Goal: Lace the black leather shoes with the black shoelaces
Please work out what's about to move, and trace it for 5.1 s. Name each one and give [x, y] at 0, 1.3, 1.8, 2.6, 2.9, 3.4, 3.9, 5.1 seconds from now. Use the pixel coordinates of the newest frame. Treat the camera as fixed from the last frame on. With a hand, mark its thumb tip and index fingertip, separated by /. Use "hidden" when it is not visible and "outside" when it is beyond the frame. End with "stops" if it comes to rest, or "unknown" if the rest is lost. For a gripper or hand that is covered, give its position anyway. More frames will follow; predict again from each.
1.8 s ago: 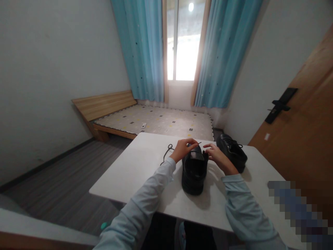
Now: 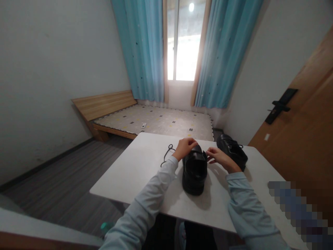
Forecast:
black shoelace: [170, 151] [178, 152] [178, 156] [186, 155] [186, 155] [185, 154] [184, 154] [198, 147]
left hand: [197, 144]/[197, 145] [169, 143]/[168, 144] [183, 141]/[184, 140] [196, 151]/[195, 150] [198, 152]/[196, 152] [193, 146]/[191, 147] [191, 144]/[189, 145] [192, 149]/[193, 148]
right hand: [204, 153]/[207, 155] [219, 136]/[220, 140] [212, 138]/[212, 140] [197, 146]/[197, 149] [196, 146]/[196, 149] [207, 148]/[205, 147] [204, 148]/[205, 149] [205, 143]/[202, 144]

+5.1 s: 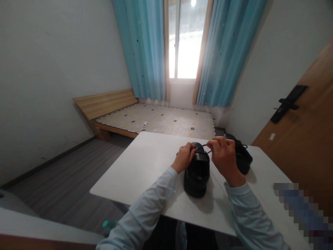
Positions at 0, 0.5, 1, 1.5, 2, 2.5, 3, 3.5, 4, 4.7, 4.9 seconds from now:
black shoelace: [201, 148] [195, 148] [188, 142] [191, 137] [195, 126] [197, 117] [199, 120] [209, 135] [192, 139] [185, 152] [184, 155]
left hand: [195, 150]/[195, 150] [191, 145]/[190, 146] [177, 123]/[175, 127] [186, 96]/[185, 98] [201, 74]/[199, 80] [205, 58]/[200, 65] [214, 66]/[213, 69] [205, 77]/[204, 79] [191, 102]/[190, 103] [190, 145]/[188, 144] [190, 149]/[189, 149]
right hand: [210, 144]/[206, 146] [202, 147]/[201, 147] [193, 154]/[199, 147] [193, 155]/[204, 140] [193, 156]/[206, 141] [193, 156]/[206, 141] [202, 148]/[206, 142] [216, 144]/[209, 145] [208, 146]/[209, 146] [199, 153]/[196, 152] [197, 153]/[195, 152]

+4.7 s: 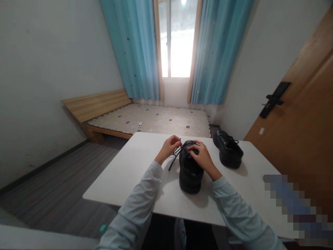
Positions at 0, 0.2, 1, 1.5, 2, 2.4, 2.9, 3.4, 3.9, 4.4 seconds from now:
black shoelace: [177, 151] [176, 154] [177, 154] [179, 153] [180, 151] [178, 152] [182, 148] [187, 143] [196, 144] [198, 146]
left hand: [181, 143]/[180, 143] [182, 147]/[181, 147] [183, 151]/[184, 151] [184, 150]/[184, 150] [185, 150]/[185, 150] [177, 144]/[178, 145] [180, 150]/[180, 149] [180, 144]/[179, 142] [185, 147]/[185, 142] [183, 147]/[184, 147]
right hand: [191, 151]/[188, 150] [189, 151]/[187, 150] [189, 151]/[186, 150] [189, 151]/[186, 151] [190, 152]/[188, 152] [192, 149]/[190, 151] [196, 146]/[195, 147] [207, 138]/[207, 140] [222, 133]/[222, 135] [234, 132]/[234, 135]

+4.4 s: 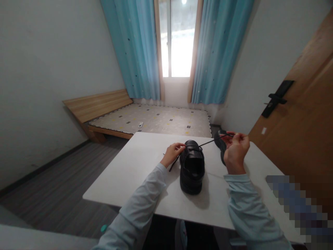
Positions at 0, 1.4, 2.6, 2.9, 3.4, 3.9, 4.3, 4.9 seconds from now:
black shoelace: [199, 146] [200, 146] [202, 149] [202, 148] [201, 151] [205, 156] stops
left hand: [185, 147]/[186, 147] [188, 148]/[187, 147] [193, 156]/[202, 149] [195, 157]/[203, 154] [190, 155]/[199, 157] [193, 155]/[200, 155] [196, 154]/[197, 151] [197, 156]/[199, 153]
right hand: [237, 131]/[237, 134] [242, 128]/[241, 133] [219, 135]/[218, 137] [204, 144]/[208, 146] [200, 149]/[204, 153] [198, 149]/[203, 152] [198, 148]/[201, 150] [197, 148]/[200, 149]

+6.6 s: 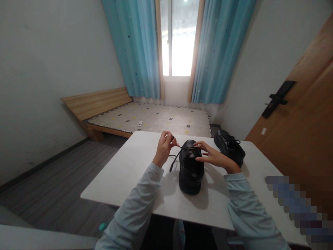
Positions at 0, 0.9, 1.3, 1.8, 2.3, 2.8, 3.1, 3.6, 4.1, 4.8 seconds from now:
black shoelace: [180, 149] [179, 148] [177, 152] [177, 154] [177, 154] [177, 154] [185, 151] [190, 148] [191, 150] [190, 155]
left hand: [172, 133]/[171, 137] [171, 133]/[171, 135] [183, 146]/[185, 148] [185, 152]/[186, 152] [186, 153]/[185, 152] [181, 143]/[182, 146] [189, 159]/[188, 142] [189, 164]/[189, 146] stops
right hand: [197, 160]/[194, 147] [196, 159]/[194, 146] [192, 154]/[192, 154] [189, 155]/[188, 155] [189, 154]/[188, 156] [189, 154]/[189, 156] [192, 153]/[192, 155] [201, 146]/[204, 151] [202, 146]/[204, 153] [199, 158]/[201, 161]

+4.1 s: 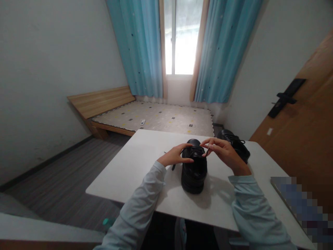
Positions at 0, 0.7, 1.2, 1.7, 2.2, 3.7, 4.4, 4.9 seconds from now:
black shoelace: [196, 149] [195, 154] [180, 153] [177, 156] [180, 151] [181, 151] [191, 145] [204, 140]
left hand: [193, 162]/[194, 146] [193, 161]/[193, 146] [179, 148]/[181, 149] [169, 151]/[170, 153] [175, 141]/[175, 140] [187, 141]/[184, 136] [194, 149]/[190, 141] [186, 150]/[184, 144]
right hand: [208, 145]/[210, 152] [205, 157]/[207, 160] [206, 160]/[203, 152] [206, 144]/[205, 144] [207, 142]/[206, 140] [199, 144]/[194, 143] [205, 139]/[206, 140] [248, 126]/[248, 130]

